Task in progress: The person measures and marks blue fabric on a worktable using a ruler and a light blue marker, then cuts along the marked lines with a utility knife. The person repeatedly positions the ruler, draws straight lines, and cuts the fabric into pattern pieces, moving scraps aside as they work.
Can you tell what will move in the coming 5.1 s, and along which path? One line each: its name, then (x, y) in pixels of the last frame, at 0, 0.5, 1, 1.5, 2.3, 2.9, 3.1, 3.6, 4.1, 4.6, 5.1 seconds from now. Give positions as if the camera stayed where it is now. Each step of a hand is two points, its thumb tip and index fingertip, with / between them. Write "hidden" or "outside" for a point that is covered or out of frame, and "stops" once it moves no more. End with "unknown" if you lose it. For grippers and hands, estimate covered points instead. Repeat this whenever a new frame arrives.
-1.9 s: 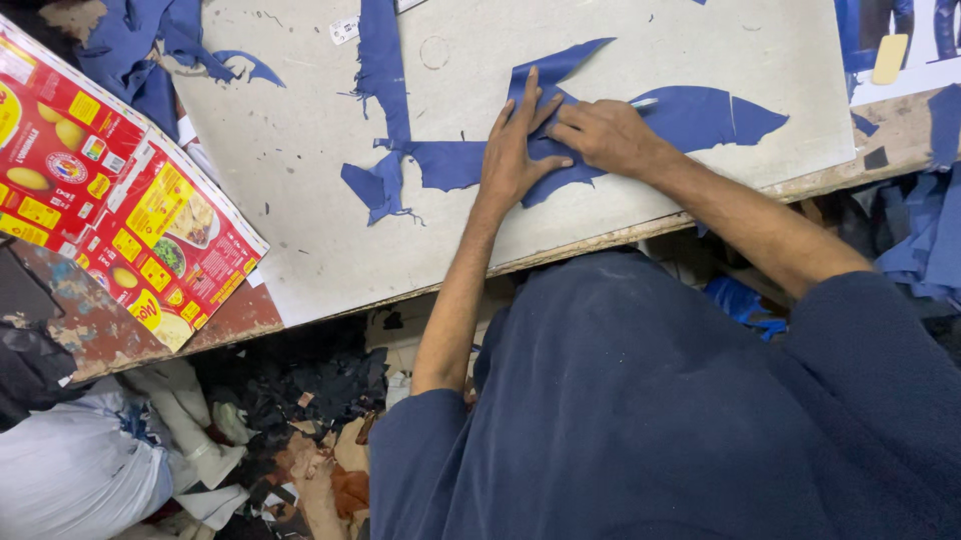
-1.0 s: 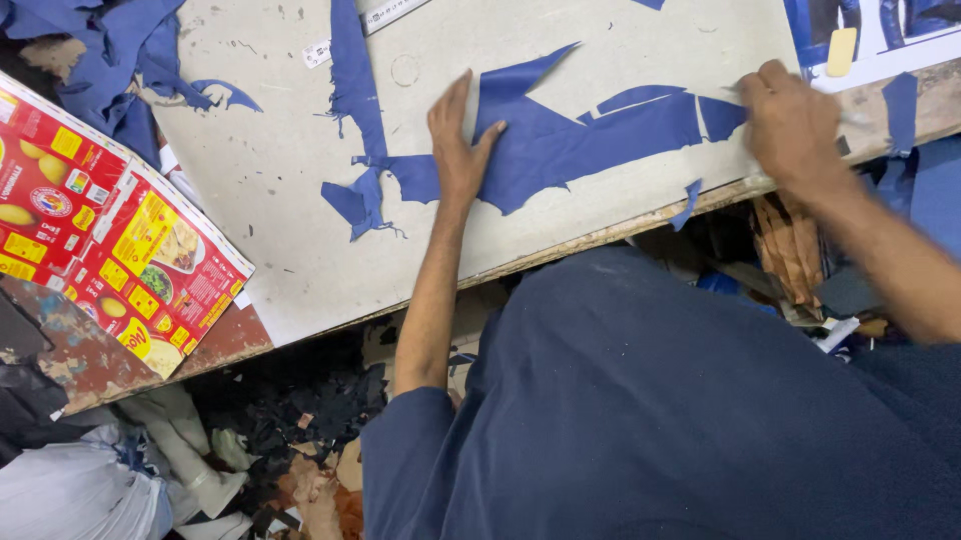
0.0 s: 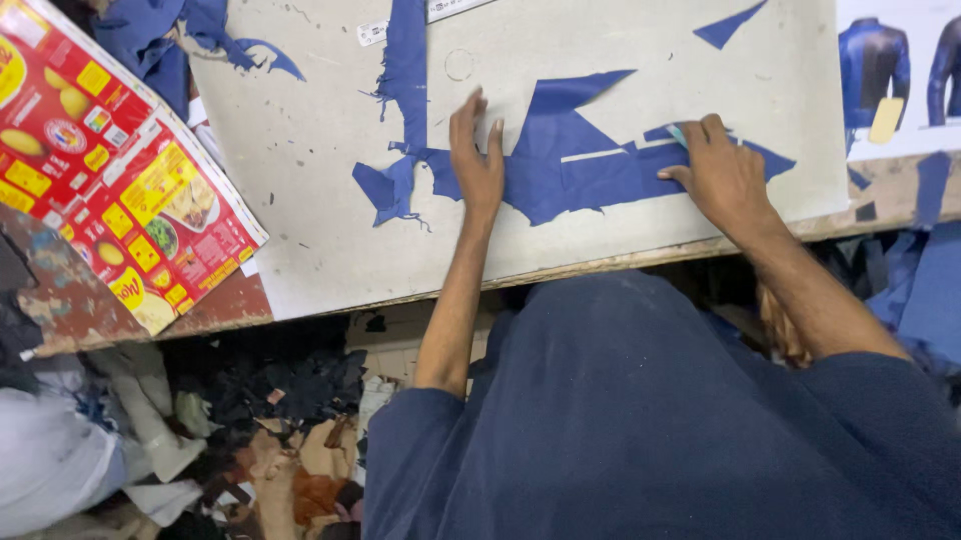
light blue utility knife: (688, 139) (676, 17) (627, 179) (577, 117) (579, 94) (533, 106) (510, 132) outside (587, 53) (577, 62) (852, 3)
rectangular blue fabric strip: (646, 175) (831, 10) stops
notched blue fabric strip: (544, 143) (549, 122) (530, 127) (530, 127) (530, 127) (530, 127) (530, 127) (530, 127) (546, 134) (540, 147) (800, 62)
small jagged blue scrap: hidden hidden hidden hidden hidden hidden hidden hidden (448, 160) (449, 163) (555, 124)
left hand: (499, 124)/(489, 99) (628, 145)/(538, 126) (667, 89)/(611, 41) (543, 210)/(495, 184) (542, 214)/(505, 187) (518, 183)/(463, 164) (513, 190)/(448, 177) (509, 188)/(437, 182) (486, 183)/(436, 174) (444, 176)/(431, 184) (597, 153)/(569, 124)
right hand: (661, 180)/(674, 152) (664, 52)/(684, 13) (625, 193)/(615, 168) (561, 154)/(547, 156) (580, 142)/(558, 147) (533, 147)/(512, 151) (502, 190)/(496, 184) outside (619, 62)/(605, 56) (568, 83)/(592, 69) (811, 23)/(827, 18)

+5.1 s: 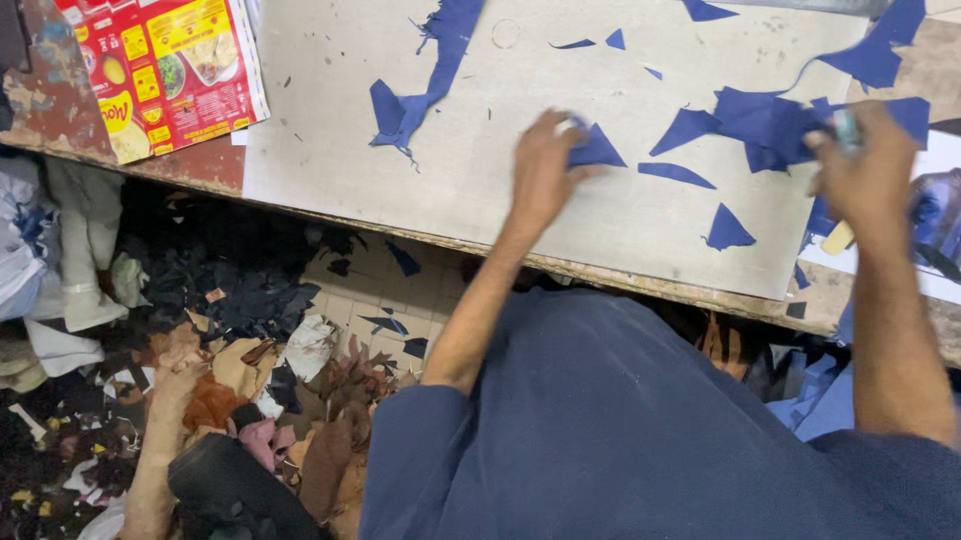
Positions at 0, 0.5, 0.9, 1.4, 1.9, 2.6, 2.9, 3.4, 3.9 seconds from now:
light blue utility knife: (847, 129) (903, 121) (948, 114) (837, 63) (673, 84) (754, 188) (571, 92) outside outside
notched blue fabric strip: (766, 123) outside hidden hidden hidden hidden hidden hidden hidden
long narrow ragged blue scrap: (447, 48) (447, 48) (463, 15) outside hidden hidden hidden hidden hidden
small jagged blue scrap: (571, 132) (669, 192) (669, 192) (669, 192) (669, 192) (726, 240) hidden hidden hidden
red Mousline cardboard sheet: (168, 72) (168, 72) (168, 72) (168, 72) (168, 72) (168, 72) (168, 72) outside (67, 6)
left hand: (596, 172)/(582, 135) (677, 280)/(681, 281) (454, 111)/(414, 73) (507, 59)/(499, 60) outside (715, 247)/(718, 250) (574, 174)/(587, 157) (213, 24)/outside (276, 13)/outside
right hand: (810, 133)/(824, 134) outside (903, 106)/(902, 112) (820, 75)/(833, 43) (664, 106)/(674, 85) (734, 205)/(742, 177) (573, 103)/(567, 93) outside outside

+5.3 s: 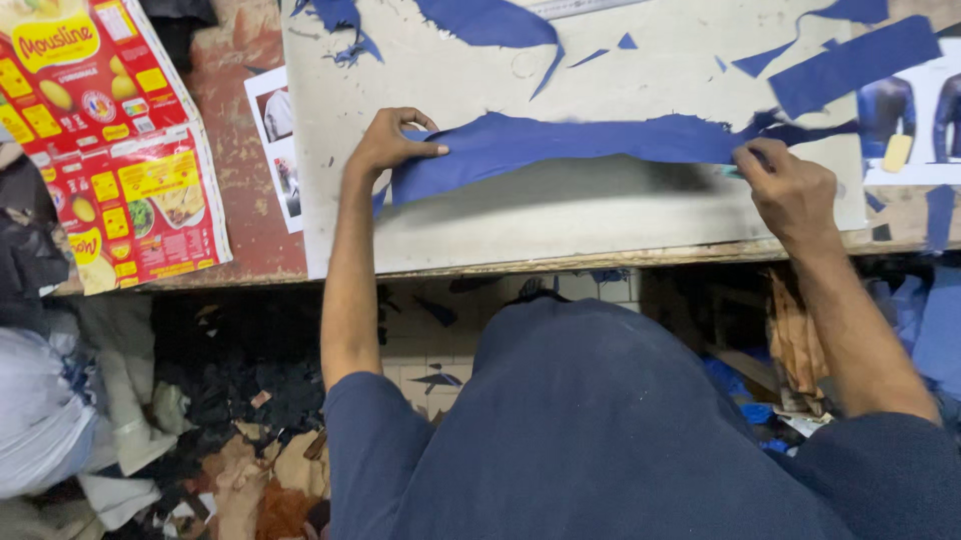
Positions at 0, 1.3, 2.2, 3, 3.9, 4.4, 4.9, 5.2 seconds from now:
light blue utility knife: (733, 170) (572, 162) (496, 199) (623, 167) (573, 214) (415, 176) (428, 185) (438, 256)
long ragged blue fabric piece: (578, 143) (551, 170) (564, 167) (584, 172) (565, 165) (552, 163) (537, 167) (544, 165)
left hand: (443, 150)/(433, 128) (398, 178)/(394, 176) (415, 172)/(407, 181) (404, 175)/(397, 178) (423, 184)/(398, 146) (403, 183)/(383, 150) (411, 192)/(394, 160) (409, 190)/(392, 159)
right hand: (753, 158)/(746, 155) (570, 156)/(587, 165) (495, 193)/(510, 197) (621, 162)/(633, 172) (578, 220)/(574, 222) (413, 188)/(427, 188) (428, 193)/(436, 198) (440, 264)/(445, 266)

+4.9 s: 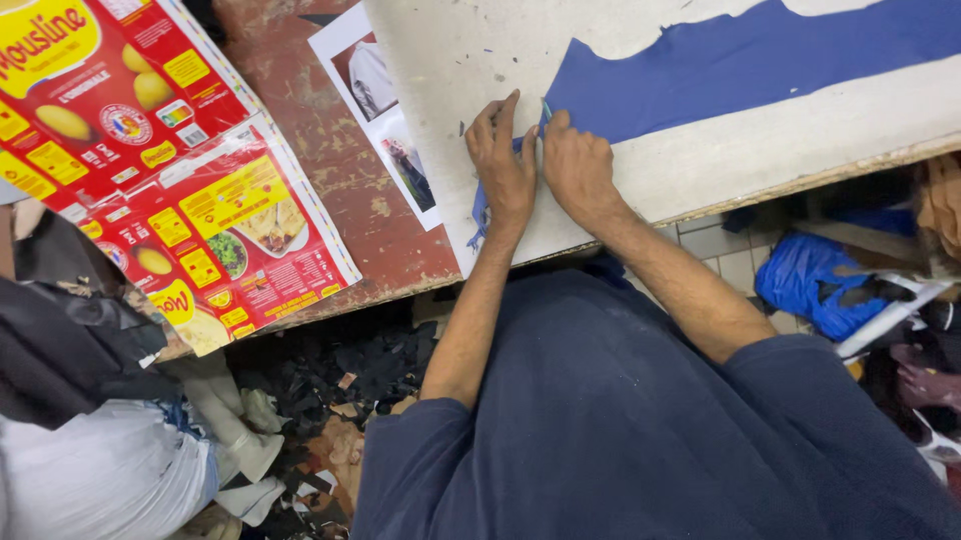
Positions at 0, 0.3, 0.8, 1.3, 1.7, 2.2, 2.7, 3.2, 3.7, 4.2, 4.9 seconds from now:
light blue utility knife: (547, 117) (573, 203) (611, 70) (629, 72) (791, 38) (732, 62) (727, 67) (724, 69) (775, 152) outside outside
long ragged blue fabric piece: (758, 63) (776, 57) (776, 57) (784, 53) (762, 60) (809, 40) (797, 48) (791, 53) (851, 40) (897, 28) (884, 41)
frayed blue end scrap: hidden (482, 201) (420, 169) stops
left hand: (536, 133)/(515, 95) (536, 131)/(513, 95) (454, 122)/(456, 49) (542, 121)/(558, 73) (538, 120)/(557, 72) (558, 118)/(533, 102) (548, 108)/(534, 98) (542, 112)/(530, 102) (442, 61)/(415, 34) (807, 156)/(802, 49) (739, 120)/(749, 46)
right hand: (548, 128)/(559, 133) (578, 213)/(584, 214) (577, 88)/(589, 80) (603, 92)/(600, 79) (761, 52)/(767, 59) (743, 77)/(753, 87) (730, 90)/(740, 88) (725, 97)/(737, 76) (788, 155)/(781, 148) outside outside

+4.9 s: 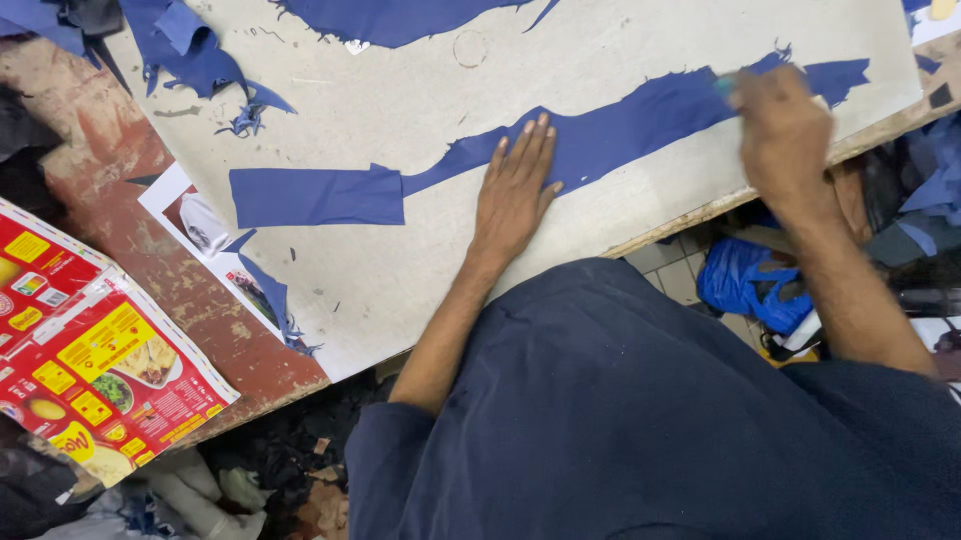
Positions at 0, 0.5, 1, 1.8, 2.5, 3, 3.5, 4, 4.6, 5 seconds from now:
light blue utility knife: (727, 87) (608, 165) (615, 173) (647, 190) (586, 121) (762, 65) (607, 184) (557, 204) (715, 94) (735, 148)
long ragged blue fabric piece: (661, 112) (666, 110) (672, 110) (671, 110) (680, 104) (658, 121) (673, 109) (661, 115) (641, 129) (624, 123)
curved blue offcut: hidden hidden hidden hidden hidden hidden (516, 136) (504, 133) (450, 118) (450, 118)
left hand: (567, 189)/(552, 128) (559, 213)/(534, 143) (547, 207)/(532, 148) (520, 160)/(511, 129) (502, 138)/(495, 132) (501, 144)/(493, 138) (509, 137)/(496, 134) (493, 124)/(484, 129) (538, 158)/(524, 154) (525, 153)/(518, 158)
right hand: (738, 97)/(730, 88) (567, 184)/(562, 183) (586, 194)/(571, 189) (638, 196)/(627, 185) (544, 142)/(532, 134) (720, 82)/(707, 83) (606, 186)/(612, 179) (554, 215)/(553, 205) (706, 97)/(717, 91) (735, 159)/(741, 135)

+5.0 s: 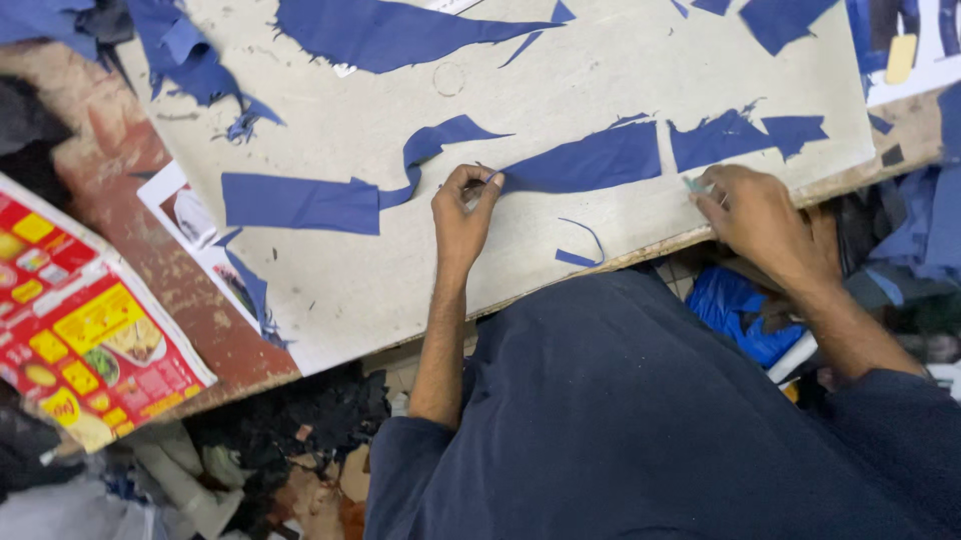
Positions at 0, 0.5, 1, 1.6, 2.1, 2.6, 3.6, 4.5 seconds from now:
light blue utility knife: (700, 187) (728, 114) stops
long ragged blue fabric piece: (589, 159) (394, 195) (311, 196) outside outside outside outside hidden
rectangular blue fabric panel: (300, 202) (300, 202) (294, 189) outside outside outside outside hidden
tapered blue fabric piece: (390, 33) (390, 33) (390, 33) (390, 33) (390, 33) (390, 33) (390, 33) (428, 81)
left hand: (499, 177)/(494, 181) (301, 173)/(286, 165) (251, 172)/(220, 178) outside outside (680, 2)/outside (387, 175)/(384, 171) (448, 243)/(437, 227)
right hand: (699, 197)/(707, 175) (554, 205)/(531, 150) (584, 207)/(574, 165) (690, 230)/(680, 207) (809, 104)/(803, 78) outside (757, 79)/(739, 68) (517, 124)/(525, 119)

